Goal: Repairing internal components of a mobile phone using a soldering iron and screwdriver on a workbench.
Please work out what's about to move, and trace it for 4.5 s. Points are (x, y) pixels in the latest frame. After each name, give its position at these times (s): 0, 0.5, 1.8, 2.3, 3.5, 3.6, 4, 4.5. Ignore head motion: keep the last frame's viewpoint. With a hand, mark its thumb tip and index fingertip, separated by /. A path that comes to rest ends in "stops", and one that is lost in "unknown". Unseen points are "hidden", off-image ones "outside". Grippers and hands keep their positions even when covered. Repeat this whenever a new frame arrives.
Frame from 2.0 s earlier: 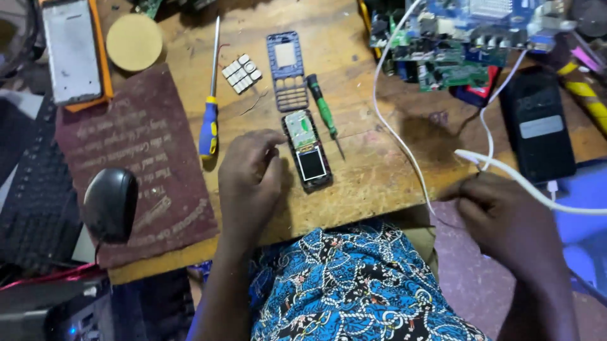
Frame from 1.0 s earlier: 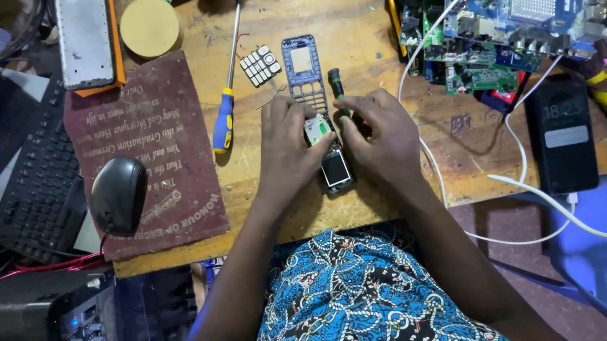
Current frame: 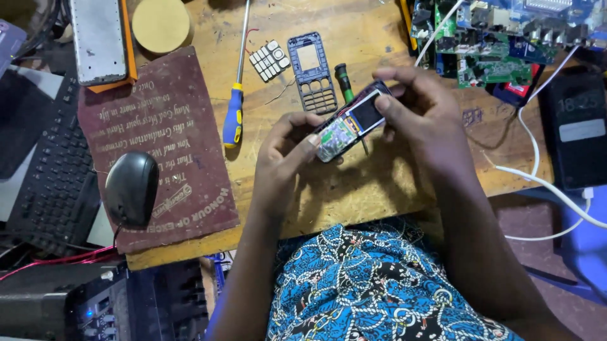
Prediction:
opened mobile phone with exposed screen and circuit board: (351, 123) (363, 124) (366, 117) stops
left hand: (323, 142)/(321, 124) (344, 168)/(338, 139) (340, 157)/(341, 147) (342, 160)/(344, 149) (343, 157)/(342, 151) (341, 156)/(338, 150) (340, 154)/(339, 149) (336, 153)/(339, 147)
right hand: (380, 102)/(382, 75) (377, 88)/(374, 79) stops

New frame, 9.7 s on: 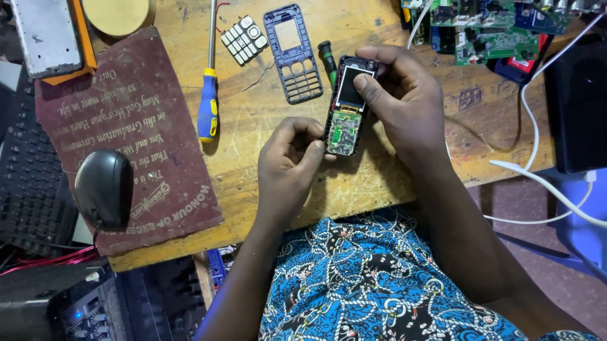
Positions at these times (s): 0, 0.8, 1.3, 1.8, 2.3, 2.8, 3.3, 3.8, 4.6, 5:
left hand: (322, 142)/(321, 137) (324, 143)/(320, 138) (331, 150)/(323, 142) (331, 149)/(326, 144) (330, 148)/(327, 145) (331, 146)/(327, 147) (325, 146)/(324, 148) (325, 141)/(326, 142) (316, 146)/(317, 145) (318, 144)/(323, 144)

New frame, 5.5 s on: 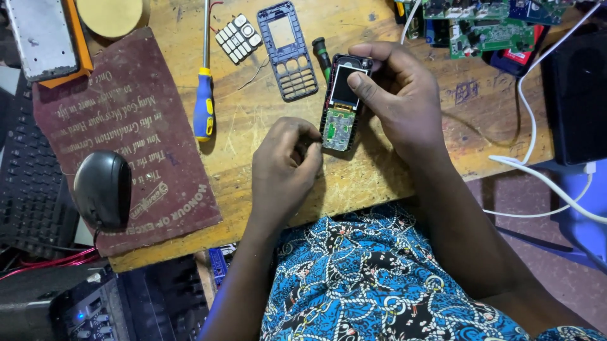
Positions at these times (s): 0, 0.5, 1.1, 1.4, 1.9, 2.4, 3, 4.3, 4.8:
opened mobile phone with exposed screen and circuit board: (344, 103) (343, 103) (343, 103) (342, 105) (342, 106) (341, 107) (338, 109) (330, 115) (320, 122)
left hand: (315, 144)/(318, 141) (319, 142)/(318, 140) (316, 143)/(319, 139) (317, 147)/(316, 140) (316, 142)/(314, 147) (311, 148)/(316, 144) (322, 161)/(318, 146) (313, 164)/(312, 157) (318, 164)/(313, 155)
right hand: (351, 78)/(354, 52) (349, 78)/(352, 53) (349, 78)/(350, 54) (348, 79)/(349, 55) (345, 82)/(346, 57) (345, 81)/(348, 57) (342, 84)/(342, 60) (333, 89)/(331, 61) (328, 96)/(310, 65)

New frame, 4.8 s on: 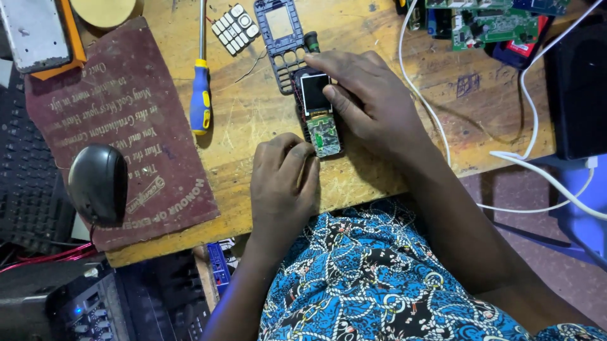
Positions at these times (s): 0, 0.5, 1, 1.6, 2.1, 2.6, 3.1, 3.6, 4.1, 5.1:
left hand: (317, 158)/(313, 149) (317, 162)/(313, 154) (317, 163)/(311, 157) (313, 158)/(312, 149) (315, 163)/(312, 156) (325, 171)/(317, 156) (322, 163)/(316, 150) (317, 165)/(311, 145) (321, 170)/(313, 155) (317, 163)/(311, 154)
right hand: (328, 88)/(310, 56) (330, 86)/(312, 66) (348, 70)/(336, 46) (322, 96)/(318, 61) stops

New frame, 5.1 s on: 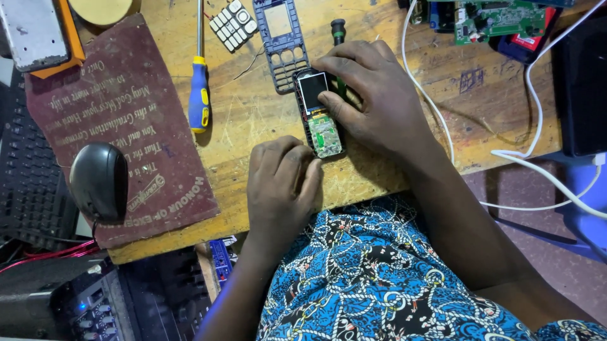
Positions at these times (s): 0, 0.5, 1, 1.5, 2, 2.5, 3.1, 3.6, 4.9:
left hand: (316, 160)/(309, 151) (320, 156)/(312, 157) (313, 158)/(309, 161) (319, 157)/(314, 154) (314, 156)/(313, 161) (308, 151)/(302, 161) (310, 166)/(306, 153) (314, 161)/(308, 153) (316, 168)/(311, 146)
right hand: (320, 95)/(316, 61) (319, 95)/(316, 61) (320, 94)/(316, 60) (319, 94)/(316, 60) (319, 94)/(315, 61) (319, 95)/(315, 60) (319, 94)/(314, 60) (319, 94)/(315, 60) outside

